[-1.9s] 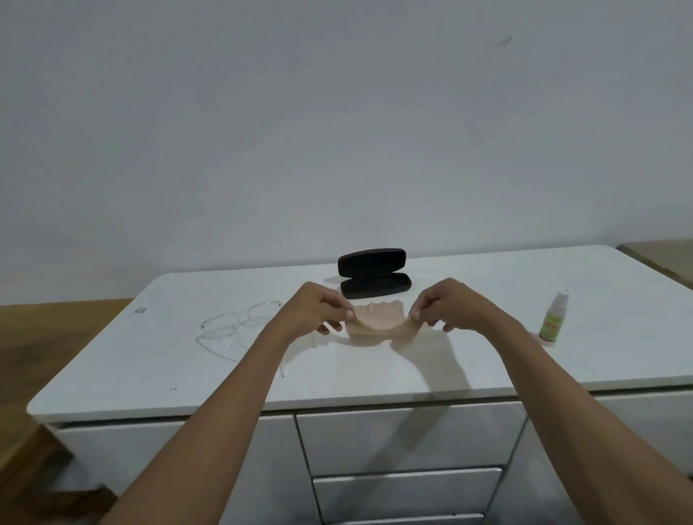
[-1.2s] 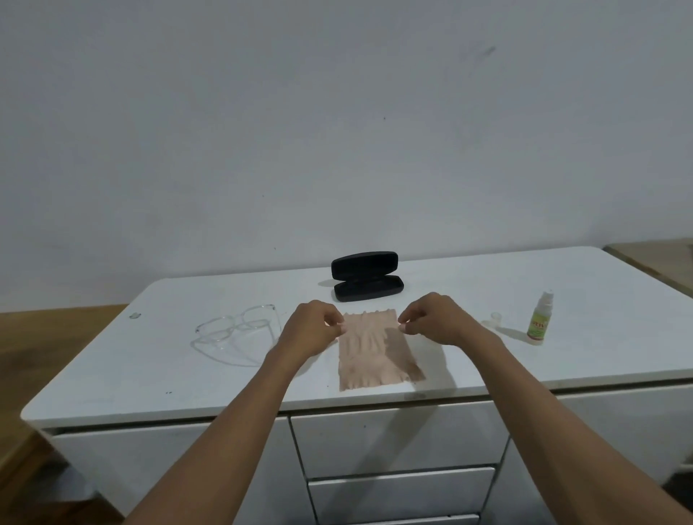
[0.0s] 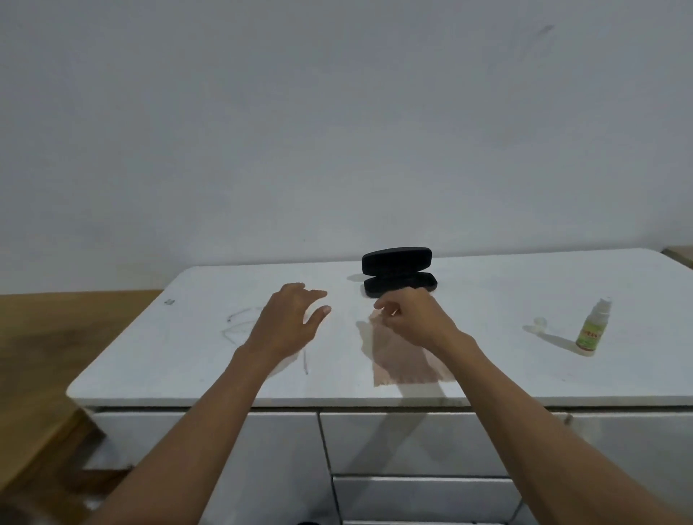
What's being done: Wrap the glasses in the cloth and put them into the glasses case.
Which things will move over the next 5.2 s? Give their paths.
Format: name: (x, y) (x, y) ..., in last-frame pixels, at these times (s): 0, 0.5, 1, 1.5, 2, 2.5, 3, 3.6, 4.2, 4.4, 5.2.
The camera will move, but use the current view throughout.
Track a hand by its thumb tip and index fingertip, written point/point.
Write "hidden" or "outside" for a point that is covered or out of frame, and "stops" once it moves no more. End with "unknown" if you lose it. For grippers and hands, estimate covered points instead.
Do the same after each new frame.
clear-framed glasses: (254, 322) (254, 322) (270, 319) (371, 319) (400, 334) (403, 336) stops
left hand: (324, 307)/(323, 294) (227, 354)/(242, 335) (240, 308)/(240, 302) (343, 296)/(343, 293) (372, 308)/(371, 304) (369, 317)/(366, 312) (342, 316)/(358, 305) (379, 320)/(376, 315) (363, 318)/(376, 316) (354, 323)/(375, 326) (354, 331)/(357, 330)
right hand: (383, 317)/(378, 307) (318, 327)/(301, 315) (321, 290)/(313, 291) (423, 286)/(416, 279) (449, 303)/(442, 298) (451, 318)/(439, 312) (452, 312)/(444, 307) (423, 316)/(424, 314) (453, 320)/(431, 318) (459, 323)/(433, 325) (462, 322)/(460, 328)

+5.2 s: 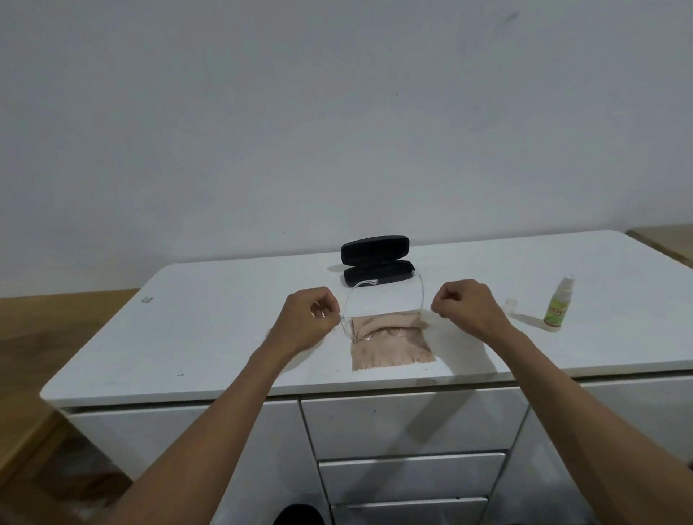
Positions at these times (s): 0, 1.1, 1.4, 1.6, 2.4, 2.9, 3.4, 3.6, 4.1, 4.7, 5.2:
beige cleaning cloth: (390, 340) (387, 342) (387, 343) (387, 333) (385, 325) (387, 326) (387, 326) (387, 326) (381, 326) (383, 326) (381, 320)
left hand: (333, 319)/(336, 317) (373, 374)/(369, 363) (361, 364)/(364, 363) (354, 340)/(357, 341) (350, 314)/(348, 321) (350, 303)/(352, 296) (364, 311)/(374, 303) (358, 314)/(363, 306) (371, 341)/(368, 307) (369, 341)/(367, 322) (367, 334)/(366, 314)
right hand: (438, 305)/(436, 312) (425, 362)/(415, 355) (421, 354)/(419, 352) (421, 336)/(417, 338) (412, 310)/(421, 315) (425, 296)/(424, 286) (414, 295)/(409, 289) (407, 297)/(398, 293) (393, 332)/(395, 309) (399, 335)/(394, 306) (401, 331)/(395, 303)

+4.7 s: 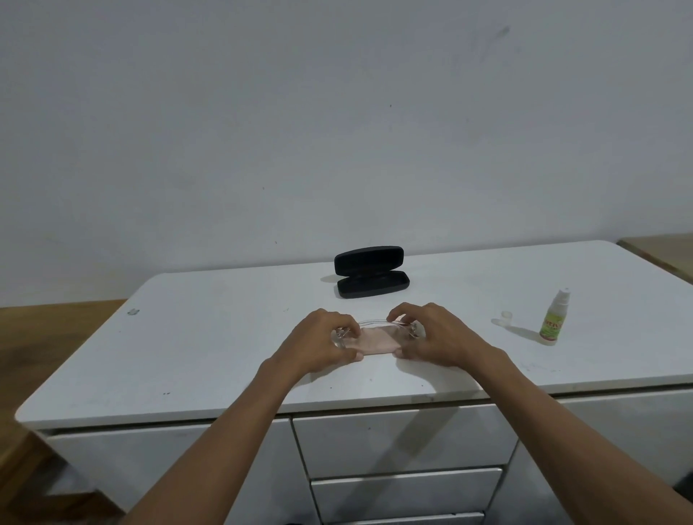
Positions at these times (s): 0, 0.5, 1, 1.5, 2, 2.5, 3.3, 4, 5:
beige cleaning cloth: (378, 340) (376, 334) (370, 280) stops
clear-framed glasses: (378, 332) (376, 326) (370, 273) stops
left hand: (364, 356)/(361, 336) (362, 348)/(360, 327) (356, 292)/(358, 276) (355, 290)/(356, 274) (361, 283)/(361, 275) (354, 284)/(358, 278) (349, 290)/(353, 288) (340, 294)/(341, 292) (342, 252)/(345, 253)
right hand: (394, 350)/(389, 319) (396, 345)/(390, 316) (388, 288)/(383, 266) (383, 286)/(377, 263) (387, 273)/(382, 267) (389, 274)/(381, 270) (399, 287)/(396, 286) (404, 287)/(396, 287) (393, 244)/(395, 251)

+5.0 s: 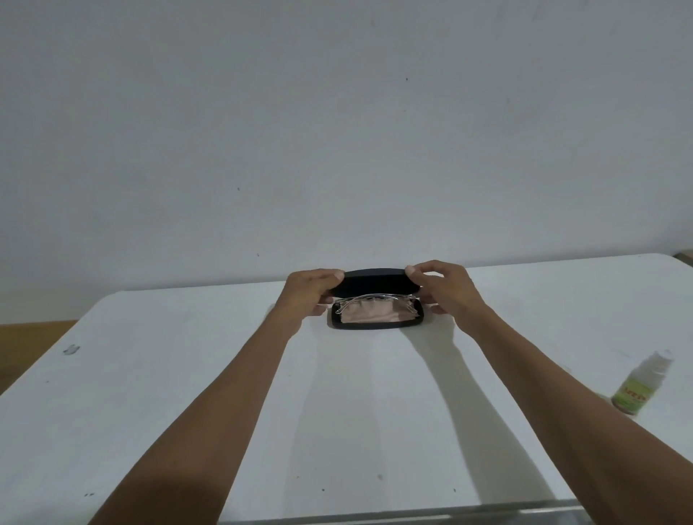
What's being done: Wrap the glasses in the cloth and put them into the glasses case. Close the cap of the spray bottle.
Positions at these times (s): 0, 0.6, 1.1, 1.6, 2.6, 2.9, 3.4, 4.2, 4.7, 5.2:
black glasses case: (376, 297) (376, 310) (377, 310) (377, 310) (372, 305) (367, 278) stops
small clear bottle cap: (562, 374) (562, 374) (562, 374) (562, 374) (562, 374) (562, 374) (562, 374) (562, 374) (562, 374) (597, 339)
left hand: (341, 274)/(345, 275) (342, 323)/(342, 309) (347, 317)/(351, 299) (345, 315)/(348, 297) (347, 324)/(344, 301) (344, 296)/(341, 271) (342, 295)/(341, 268) (506, 383)/(508, 355) (563, 391)/(562, 357) (599, 350)/(591, 338)
right hand: (407, 266)/(409, 274) (410, 312)/(418, 309) (410, 313)/(420, 312) (410, 312)/(416, 308) (400, 316)/(400, 294) (391, 287)/(391, 268) (396, 285)/(391, 266) (584, 397)/(578, 391) (635, 399)/(682, 375) (633, 390)/(644, 374)

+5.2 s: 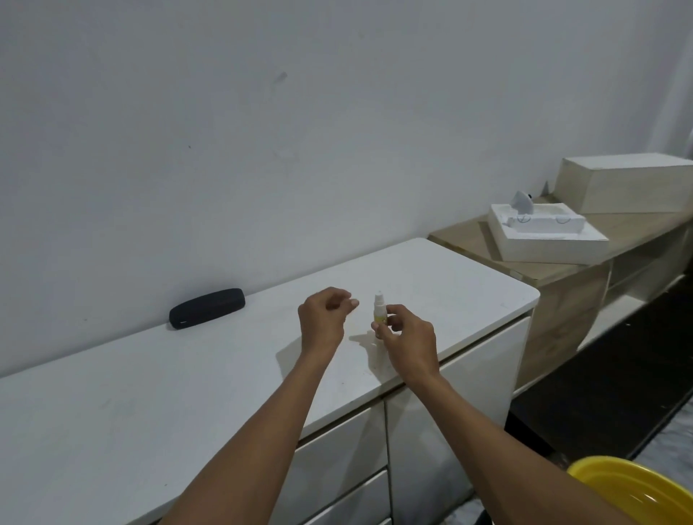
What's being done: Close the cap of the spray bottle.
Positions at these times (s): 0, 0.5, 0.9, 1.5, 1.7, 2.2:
small spray bottle with green label: (380, 316) (380, 315) (380, 316) (359, 304) (321, 293) (269, 275)
small clear bottle cap: (353, 298) (379, 289) (380, 295) (358, 287) (321, 277) (269, 259)
left hand: (354, 304)/(349, 298) (384, 295)/(382, 287) (385, 300)/(386, 291) (283, 326)/(264, 316) (261, 332)/(240, 317) (264, 327)/(237, 314)
right hand: (376, 321)/(383, 310) (376, 321)/(379, 319) (376, 321)/(380, 322) (356, 309)/(360, 314) (320, 302)/(322, 304) (266, 280)/(273, 279)

